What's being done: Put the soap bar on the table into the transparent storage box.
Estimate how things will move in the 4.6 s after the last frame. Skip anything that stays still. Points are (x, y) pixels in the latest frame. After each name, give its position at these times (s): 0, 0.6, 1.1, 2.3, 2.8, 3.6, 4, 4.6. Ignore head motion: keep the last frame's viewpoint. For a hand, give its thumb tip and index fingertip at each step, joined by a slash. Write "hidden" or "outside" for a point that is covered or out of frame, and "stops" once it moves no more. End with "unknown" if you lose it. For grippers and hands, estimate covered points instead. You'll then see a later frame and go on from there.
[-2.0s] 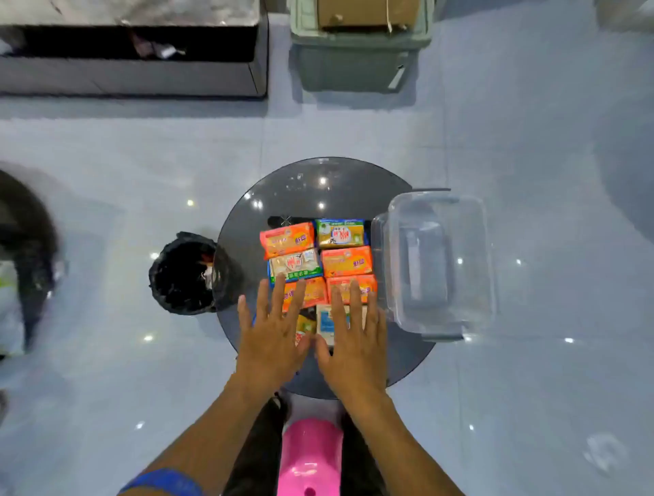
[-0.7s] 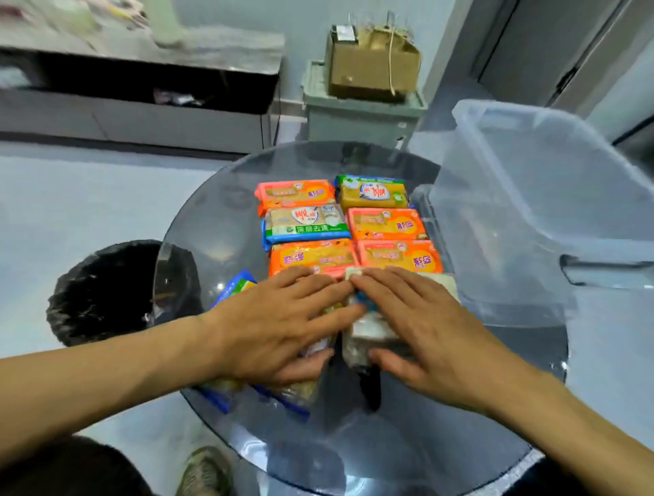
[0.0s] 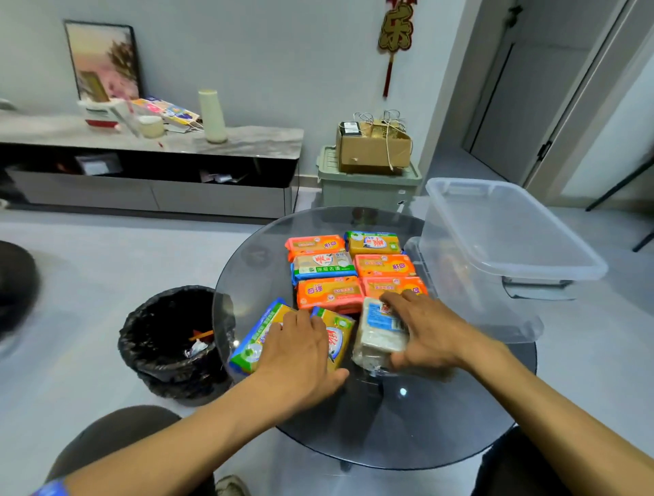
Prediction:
yellow soap bar with blue-green wrapper: (260, 336) (260, 336) (273, 341) (504, 165) (461, 247) (476, 250) stops
yellow soap bar with blue-green wrapper: (329, 337) (329, 337) (321, 366) (535, 239) (499, 273) stops
large white soap pack with blue label: (393, 335) (404, 342) (413, 335) stops
left hand: (349, 364)/(315, 319) (363, 353)/(329, 321) (291, 351)/(277, 312) (509, 190)/(492, 164) (459, 263)/(455, 249) (413, 167)/(414, 161) (318, 278)/(319, 257) (322, 282)/(320, 263)
right hand: (387, 362)/(380, 294) (389, 371)/(386, 300) (337, 369)/(292, 338) (528, 261)/(510, 231) (494, 290)/(465, 277) (477, 212)/(472, 199) (374, 224)/(367, 212) (371, 251)/(363, 240)

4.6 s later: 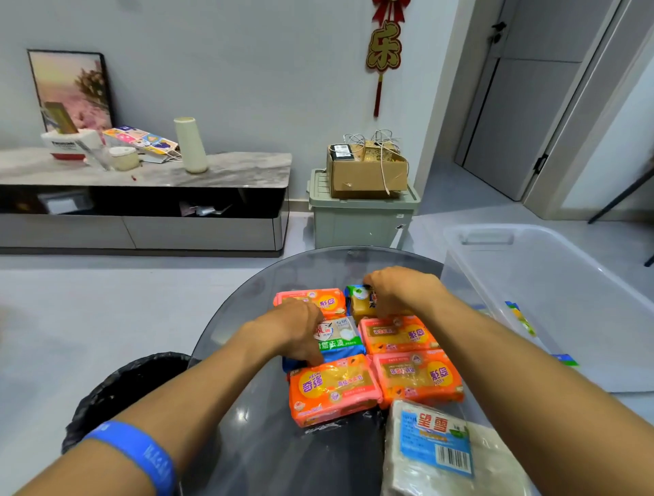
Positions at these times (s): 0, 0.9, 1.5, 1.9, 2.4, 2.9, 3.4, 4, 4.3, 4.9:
yellow soap bar with blue-green wrapper: (374, 301) (524, 142) (598, 316) (586, 339) (573, 352) (571, 358) stops
pale soap bar with green and blue wrapper: (325, 342) (374, 199) (491, 288) (489, 293) (489, 306) (522, 316) (522, 316) (522, 316) hidden hidden
orange soap bar: (333, 389) (333, 389) (333, 389) (333, 389) (333, 389) (333, 389) (339, 389) (296, 343) (304, 244) (509, 274)
orange soap bar: (417, 376) (417, 376) (417, 376) (417, 376) (417, 376) (417, 376) (410, 375) (408, 368) (410, 300) (548, 324)
left hand: (322, 360)/(318, 330) (384, 229)/(357, 204) (490, 300)/(488, 277) (487, 306)/(474, 286) (481, 318)/(473, 294) (520, 254)/(511, 245) (332, 425)/(328, 377) (297, 380)/(286, 335) (314, 280)/(300, 245) (516, 297)/(508, 262)
right hand: (380, 312)/(369, 294) (523, 175)/(521, 118) (607, 344)/(564, 290) (584, 358)/(547, 309) (577, 366)/(539, 332) (563, 337)/(542, 312) (420, 387)/(401, 365) (419, 391)/(405, 358) (445, 348)/(426, 278) (576, 349)/(532, 303)

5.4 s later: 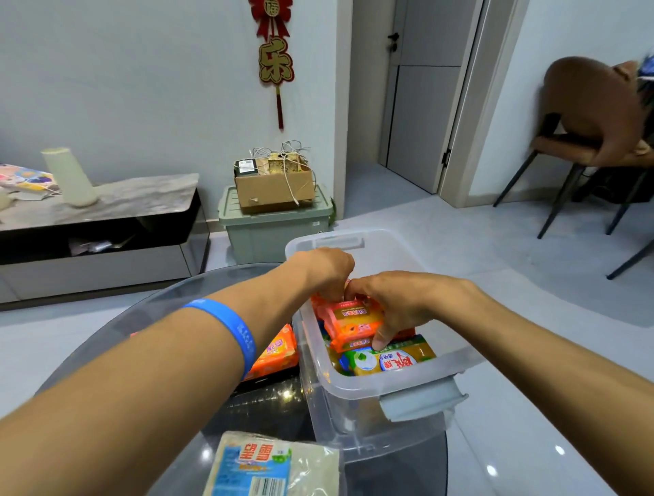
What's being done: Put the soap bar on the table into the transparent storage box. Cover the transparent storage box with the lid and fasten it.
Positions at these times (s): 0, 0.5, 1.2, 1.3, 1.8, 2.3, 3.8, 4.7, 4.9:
orange soap bar: (170, 347) (170, 347) (156, 354) (139, 342) (318, 216) (341, 280) hidden (344, 307) (344, 307)
orange soap bar: (268, 354) (268, 354) (227, 368) (188, 367) (384, 282) (357, 319) hidden hidden hidden
large white soap pack with blue label: (274, 470) (274, 470) (274, 470) (274, 470) (274, 470) (274, 470) (317, 341) (400, 331) (398, 337)
left hand: (337, 296)/(338, 279) (203, 302)/(215, 281) (148, 377)/(146, 358) (135, 358)/(127, 342) (319, 238)/(302, 218) (344, 291)/(341, 261) (243, 477)/(267, 292) (376, 359)/(357, 325) (375, 328)/(357, 313)
right hand: (371, 347)/(340, 299) (257, 332)/(252, 310) (226, 380)/(227, 341) (189, 383)/(190, 334) (404, 315)/(375, 251) (368, 342)/(361, 301) (368, 456)/(317, 296) (428, 338)/(382, 308) (361, 311)/(374, 315)

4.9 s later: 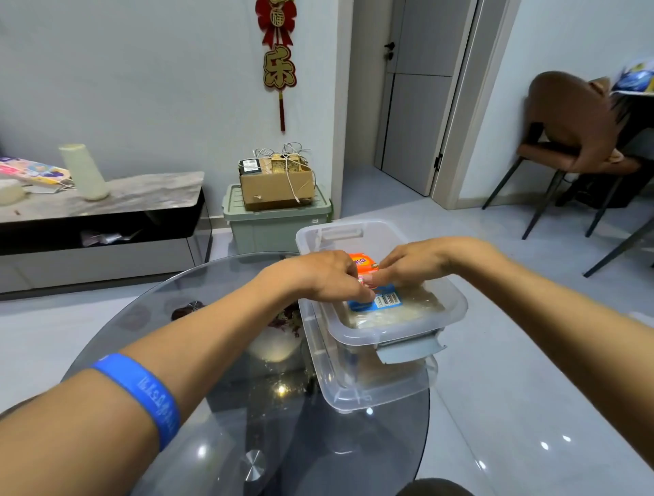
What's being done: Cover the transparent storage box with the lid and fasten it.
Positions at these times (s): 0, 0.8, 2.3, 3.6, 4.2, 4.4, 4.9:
orange soap bar: (358, 263) (358, 263) (307, 244) (204, 284) hidden hidden hidden
orange soap bar: hidden (357, 274) (316, 258) (205, 300) hidden hidden hidden
large white soap pack with blue label: (390, 305) (389, 305) (343, 281) (223, 325) (223, 325) (223, 325) (242, 320)
transparent storage box: (377, 305) (377, 305) (339, 277) (218, 323) (208, 334) (203, 335) (231, 320)
transparent lid with handle: (370, 363) (370, 363) (370, 363) (366, 334) (217, 289) (213, 296) (226, 290)
left hand: (373, 293)/(358, 285) (367, 289)/(352, 284) (291, 301)/(298, 278) (153, 331)/(165, 320) (119, 294)/(157, 310) (139, 304)/(159, 311) (155, 293)/(172, 295)
right hand: (362, 281)/(371, 288) (370, 273)/(369, 257) (388, 259)/(389, 265) (365, 326)/(373, 317) (213, 277)/(227, 282) (198, 287)/(214, 279) (248, 232)/(256, 229)

